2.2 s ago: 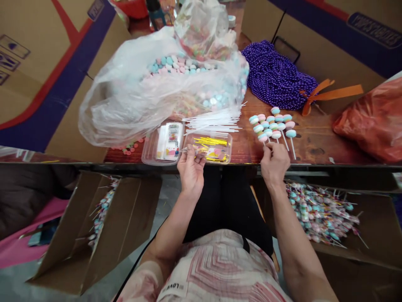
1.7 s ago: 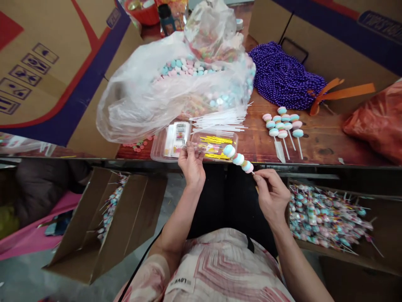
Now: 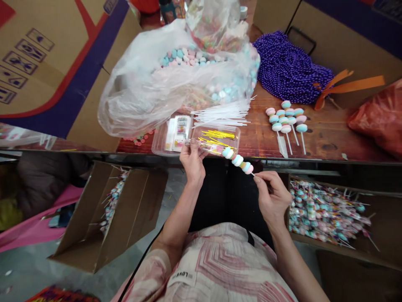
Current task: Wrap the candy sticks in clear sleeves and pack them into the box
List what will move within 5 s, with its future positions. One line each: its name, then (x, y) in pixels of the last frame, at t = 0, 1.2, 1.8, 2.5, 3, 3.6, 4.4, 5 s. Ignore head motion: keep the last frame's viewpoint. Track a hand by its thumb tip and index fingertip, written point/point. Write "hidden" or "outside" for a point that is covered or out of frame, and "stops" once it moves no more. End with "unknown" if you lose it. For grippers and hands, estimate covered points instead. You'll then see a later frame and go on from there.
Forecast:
pastel marshmallow candy stick: (238, 161) (234, 164) (231, 162) (228, 165) (223, 163) (223, 161) (225, 163) (224, 167)
clear printed candy sleeve: (208, 147) (213, 149) (210, 147) (216, 148) (213, 148) (212, 145) (217, 151) (210, 150)
left hand: (195, 136)/(195, 144) (206, 142)/(206, 141) (202, 141)/(204, 140) (218, 146)/(218, 148) (216, 145)/(220, 150) (218, 147)/(224, 153) (216, 146)/(221, 150) (210, 142)/(212, 147)
right hand: (258, 177)/(254, 179) (254, 177)/(252, 181) (249, 177)/(246, 183) (240, 180)/(237, 186) (232, 182)/(230, 186) (234, 176)/(231, 181) (236, 178)/(232, 182) (238, 182)/(237, 188)

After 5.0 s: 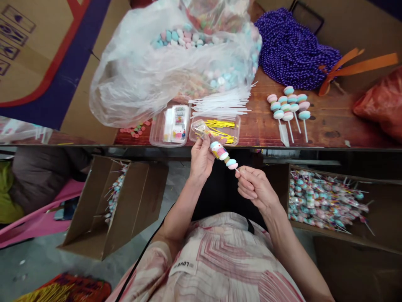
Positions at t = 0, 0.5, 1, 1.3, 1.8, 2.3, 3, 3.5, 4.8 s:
left hand: (210, 131)/(212, 136) (212, 134)/(216, 140) (210, 133)/(216, 140) (209, 135)/(217, 142) (211, 136)/(213, 140) (216, 139)/(220, 145) (206, 134)/(213, 139) (213, 138)/(214, 143) (218, 151)/(219, 153)
right hand: (239, 170)/(238, 177) (232, 167)/(231, 174) (232, 171)/(230, 177) (229, 169)/(227, 174) (230, 170)/(228, 177) (228, 169)/(225, 173) stops

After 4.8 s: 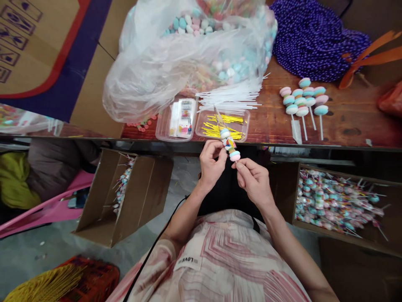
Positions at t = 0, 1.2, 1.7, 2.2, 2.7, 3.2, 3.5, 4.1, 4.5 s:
clear printed candy sleeve: (224, 132) (227, 137) (225, 138) (228, 141) (218, 140) (218, 140) (218, 140) (227, 136) (225, 137)
left hand: (225, 147)/(227, 150) (226, 155)/(224, 156) (225, 153)/(227, 154) (223, 154)/(227, 157) (224, 141)/(226, 144) (227, 142)/(230, 147) (238, 150)/(236, 151) (235, 156)/(239, 156) (227, 152)/(228, 154)
right hand: (237, 163)/(232, 169) (239, 164)/(235, 167) (236, 166)/(231, 167) (237, 164)/(231, 164) (235, 168)/(229, 154) (236, 167)/(227, 153) (236, 165)/(230, 153) (236, 164)/(231, 167) (234, 166)/(231, 170)

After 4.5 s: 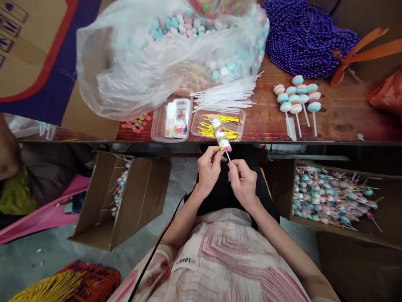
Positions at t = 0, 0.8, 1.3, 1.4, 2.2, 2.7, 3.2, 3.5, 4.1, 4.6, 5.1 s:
pastel marshmallow candy stick: (222, 138) (217, 140) (215, 136) (213, 135) (211, 133) (199, 138) (191, 141) (181, 132) (182, 127) (188, 122) (211, 126)
clear printed candy sleeve: (221, 136) (217, 139) (215, 136) (213, 136) (212, 134) (200, 139) (190, 139) (181, 130) (181, 124) (187, 120) (211, 124)
left hand: (223, 150)/(224, 152) (228, 157)/(217, 148) (216, 152)/(215, 147) (212, 152)/(212, 147) (208, 160)/(210, 160) (216, 151)/(219, 151) (199, 152)/(207, 141) (187, 142)/(193, 140) (188, 138)/(189, 142) (192, 136)/(187, 139) (212, 143)/(206, 141)
right hand: (230, 164)/(228, 168) (229, 162)/(223, 164) (220, 166)/(219, 171) (220, 165)/(219, 169) (224, 160)/(220, 164) (217, 162)/(218, 172) (205, 153)/(205, 167) (220, 131)/(218, 136) (227, 119)/(223, 118) (220, 114)/(217, 120) (214, 142)/(214, 145)

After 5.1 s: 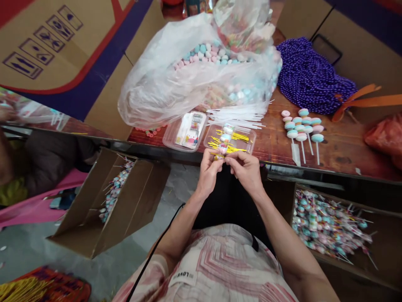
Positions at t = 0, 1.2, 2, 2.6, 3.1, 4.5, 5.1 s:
pastel marshmallow candy stick: (225, 143) (265, 165) (289, 174) (308, 193) hidden hidden hidden
clear printed candy sleeve: (225, 141) (266, 163) (290, 173) (308, 190) hidden hidden hidden
gold twist tie: (233, 150) hidden (271, 192) hidden hidden hidden hidden
clear printed candy sleeve: hidden hidden hidden hidden hidden (255, 166) (274, 148)
left hand: (224, 158)/(218, 156) (256, 178)/(251, 173) (278, 172)/(286, 182) (314, 212)/(312, 218) (213, 132)/(217, 126) (264, 162)/(253, 162) (284, 133)/(267, 141)
right hand: (226, 158)/(225, 161) (254, 176)/(252, 177) (285, 190)/(276, 192) (305, 217)/(297, 213) (293, 202)/(293, 200) (263, 167)/(260, 180) (290, 154)/(279, 168)

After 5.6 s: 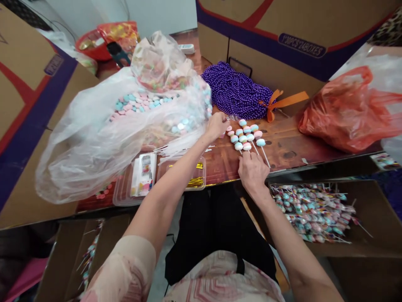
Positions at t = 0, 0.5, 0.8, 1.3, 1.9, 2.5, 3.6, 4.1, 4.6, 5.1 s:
clear printed candy sleeve: (230, 122) (230, 129) (228, 130) (228, 131) (229, 135) (214, 141) (200, 189) (202, 189) (193, 196) (206, 201)
pastel marshmallow candy stick: (235, 140) (235, 142) (234, 143) (232, 144) (230, 145) (230, 154) (223, 165) stops
left hand: (226, 123)/(224, 124) (227, 132)/(223, 130) (226, 133)/(221, 132) (225, 134)/(220, 133) (222, 137)/(221, 136) (208, 128)/(207, 134) (190, 183)/(187, 182) (181, 180)/(182, 183) (176, 183)/(180, 184) (186, 190)/(189, 192)
right hand: (242, 157)/(243, 159) (244, 155)/(244, 157) (246, 156)/(245, 160) (242, 157)/(239, 160) (237, 155)/(235, 157) (238, 164)/(240, 165) (212, 189)/(221, 198) (218, 200)/(217, 191) (209, 209)/(208, 204) (201, 207)/(198, 196)

